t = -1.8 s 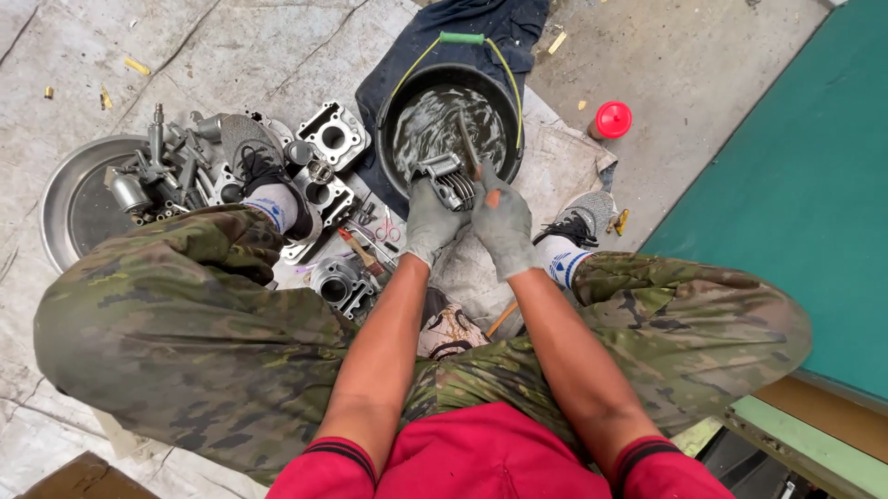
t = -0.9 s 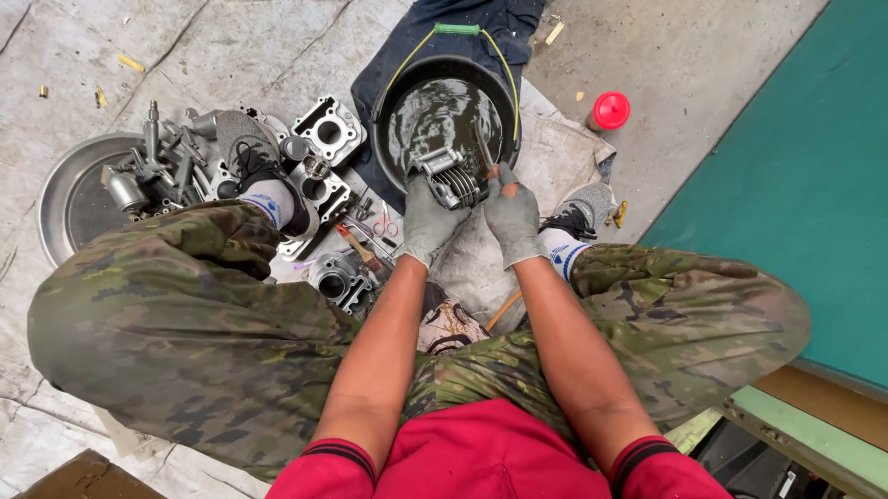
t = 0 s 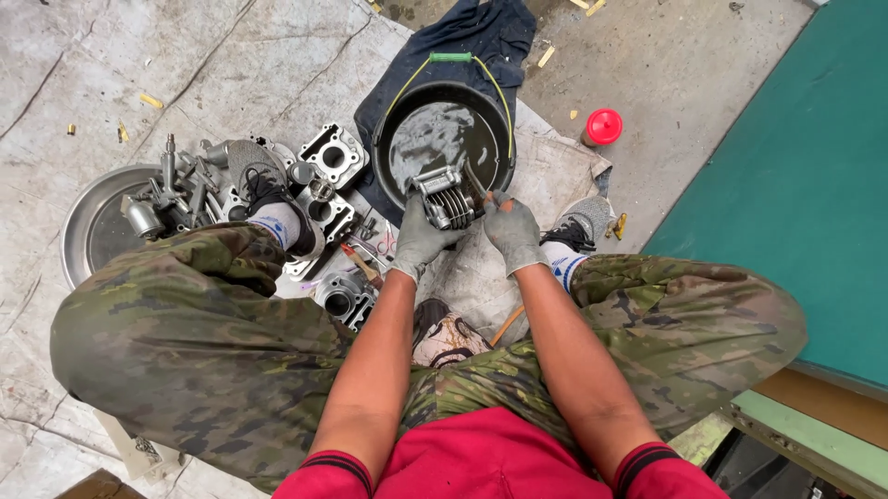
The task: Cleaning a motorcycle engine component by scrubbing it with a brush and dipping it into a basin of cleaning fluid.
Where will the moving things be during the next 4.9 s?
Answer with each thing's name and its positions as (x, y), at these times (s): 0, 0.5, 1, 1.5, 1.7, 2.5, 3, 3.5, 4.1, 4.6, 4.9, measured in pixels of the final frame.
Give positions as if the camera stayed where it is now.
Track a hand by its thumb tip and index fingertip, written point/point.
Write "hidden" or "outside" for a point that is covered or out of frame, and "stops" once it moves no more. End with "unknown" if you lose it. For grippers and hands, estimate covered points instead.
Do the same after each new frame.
wooden-handled wire brush: (479, 186) (481, 198) (467, 199) (469, 210) (466, 198) (468, 210) (465, 203) (470, 188) (476, 187) (471, 201) (473, 206)
right hand: (487, 201)/(494, 194) (505, 245)/(508, 220) (490, 245)/(486, 215) (489, 259)/(486, 228) (486, 240)/(485, 212) (490, 260)/(488, 232) (481, 244)/(480, 214) (501, 244)/(501, 217) (482, 201)/(479, 187) (500, 240)/(498, 217) (501, 251)/(501, 226)

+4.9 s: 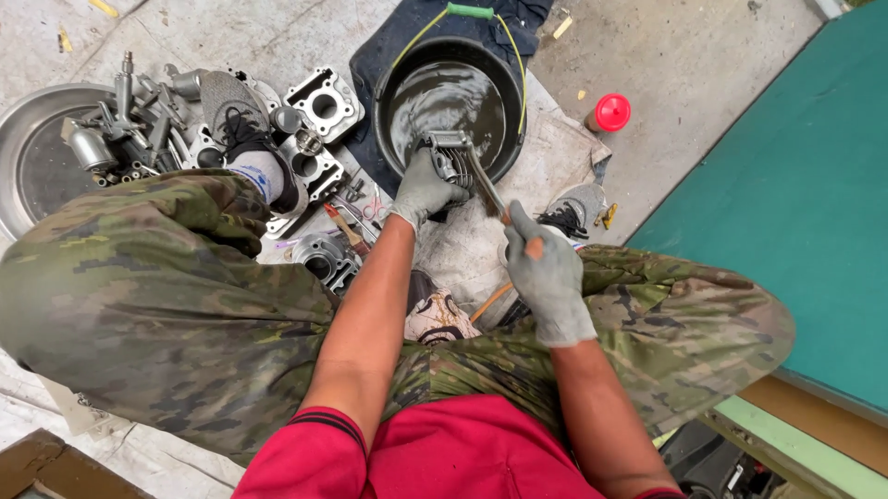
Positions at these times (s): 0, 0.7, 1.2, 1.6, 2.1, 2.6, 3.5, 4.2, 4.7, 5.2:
right hand: (509, 233)/(510, 206) (498, 224)/(498, 193) (502, 226)/(503, 196) (503, 222)/(505, 194) (512, 237)/(512, 211) (496, 227)/(498, 197) (503, 226)/(504, 196) (499, 232)/(499, 201) (488, 225)/(484, 196) (509, 232)/(507, 208)

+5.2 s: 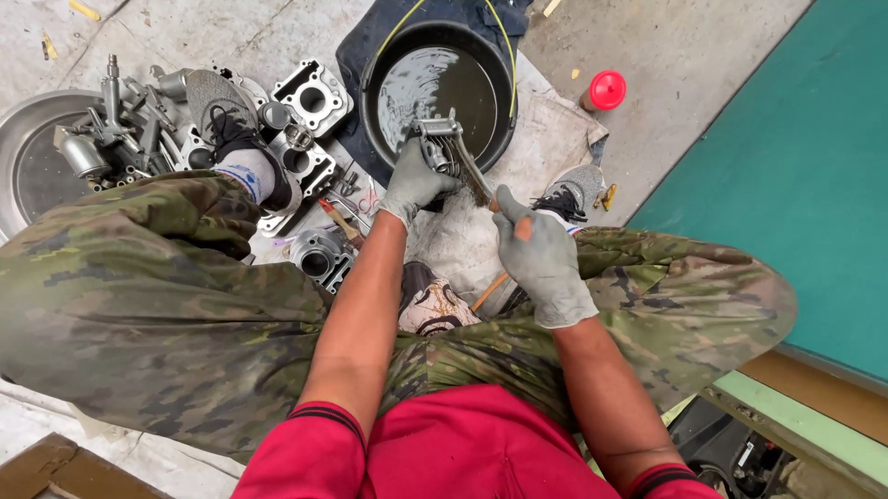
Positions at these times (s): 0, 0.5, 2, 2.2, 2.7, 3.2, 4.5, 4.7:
wooden-handled wire brush: (476, 175) (464, 159) (470, 172) (457, 152) (467, 174) (461, 155) stops
right hand: (500, 219)/(498, 195) (480, 208)/(477, 180) (494, 224)/(493, 195) (474, 203)/(469, 172) (492, 228)/(488, 194) (479, 201)/(475, 172) (485, 210)/(483, 191) (481, 204)/(475, 182)

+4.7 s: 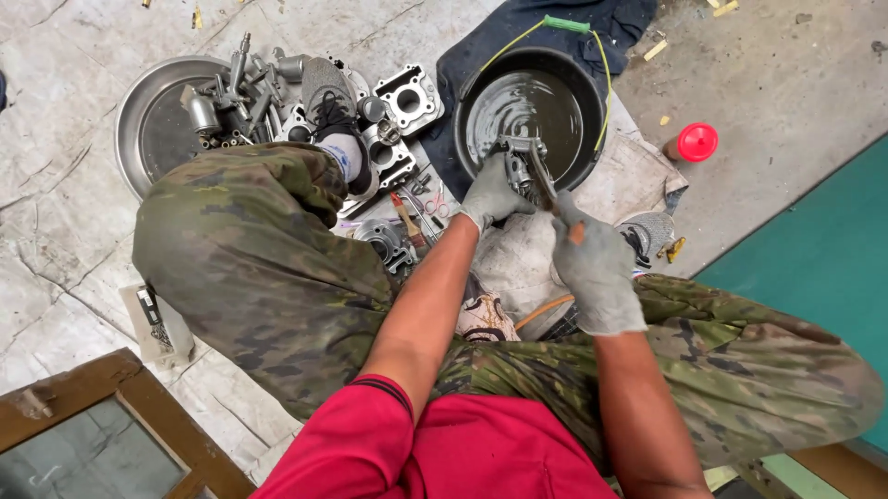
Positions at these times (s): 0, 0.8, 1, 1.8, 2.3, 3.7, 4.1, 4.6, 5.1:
wooden-handled wire brush: (545, 180) (545, 185) (544, 177) (551, 158) (582, 156) (548, 177) stops
right hand: (554, 226)/(551, 204) (560, 232)/(558, 211) (562, 221)/(558, 199) (556, 182)/(556, 166) (601, 196)/(608, 177) (563, 224)/(560, 208) (569, 223)/(567, 198) (570, 229)/(571, 202) (572, 225)/(573, 200)

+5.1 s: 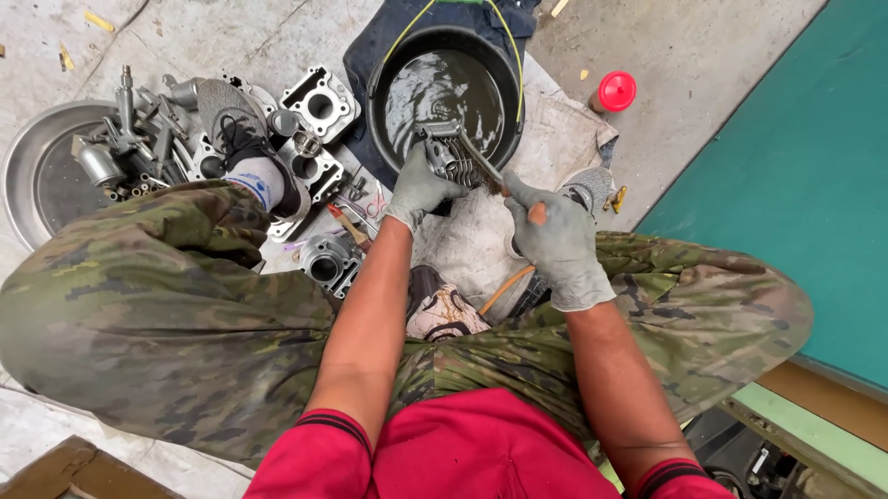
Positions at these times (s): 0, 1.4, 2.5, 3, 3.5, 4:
right hand: (509, 206)/(505, 181) (516, 213)/(513, 186) (495, 196)/(493, 169) (516, 198)/(515, 171) (510, 207)/(510, 185) (498, 189)/(496, 166)

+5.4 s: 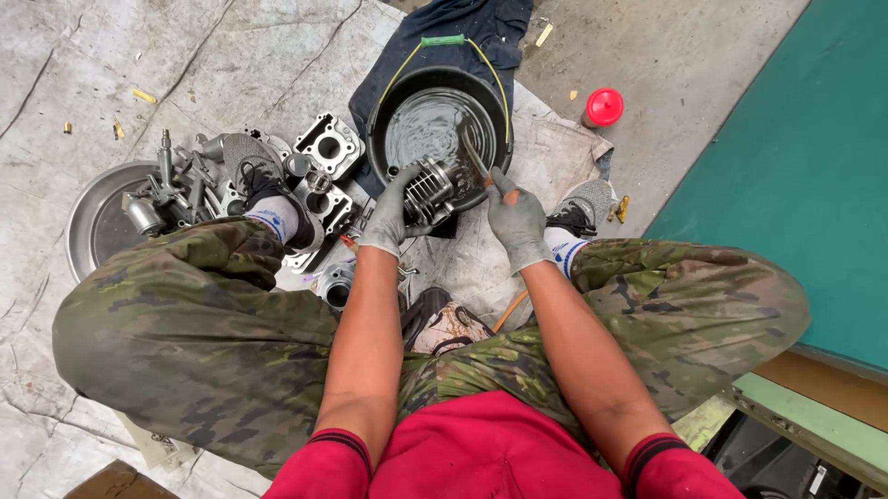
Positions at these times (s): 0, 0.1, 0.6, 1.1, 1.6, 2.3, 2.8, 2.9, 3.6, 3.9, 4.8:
wooden-handled wire brush: (475, 154) (474, 167) (466, 159) (446, 180) (424, 149) (447, 159) (433, 143) (431, 137) (416, 136) (463, 147) (458, 155)
left hand: (424, 163)/(412, 184) (420, 166)/(407, 186) (413, 161)/(407, 176) (420, 166)/(401, 186) (415, 167)/(396, 171) (416, 167)/(400, 170) (416, 169)/(403, 171) (417, 168)/(402, 169) (420, 171)/(409, 177) (425, 169)/(409, 180) (403, 166)/(408, 192)
right hand: (492, 188)/(494, 170) (488, 194)/(489, 179) (481, 188)/(482, 170) (473, 229)/(470, 202) (450, 202)/(446, 172) (479, 196)/(479, 180) (449, 185)/(454, 162) (455, 186)/(458, 160) (454, 196)/(439, 165) (484, 202)/(485, 173) (479, 205)/(484, 179)

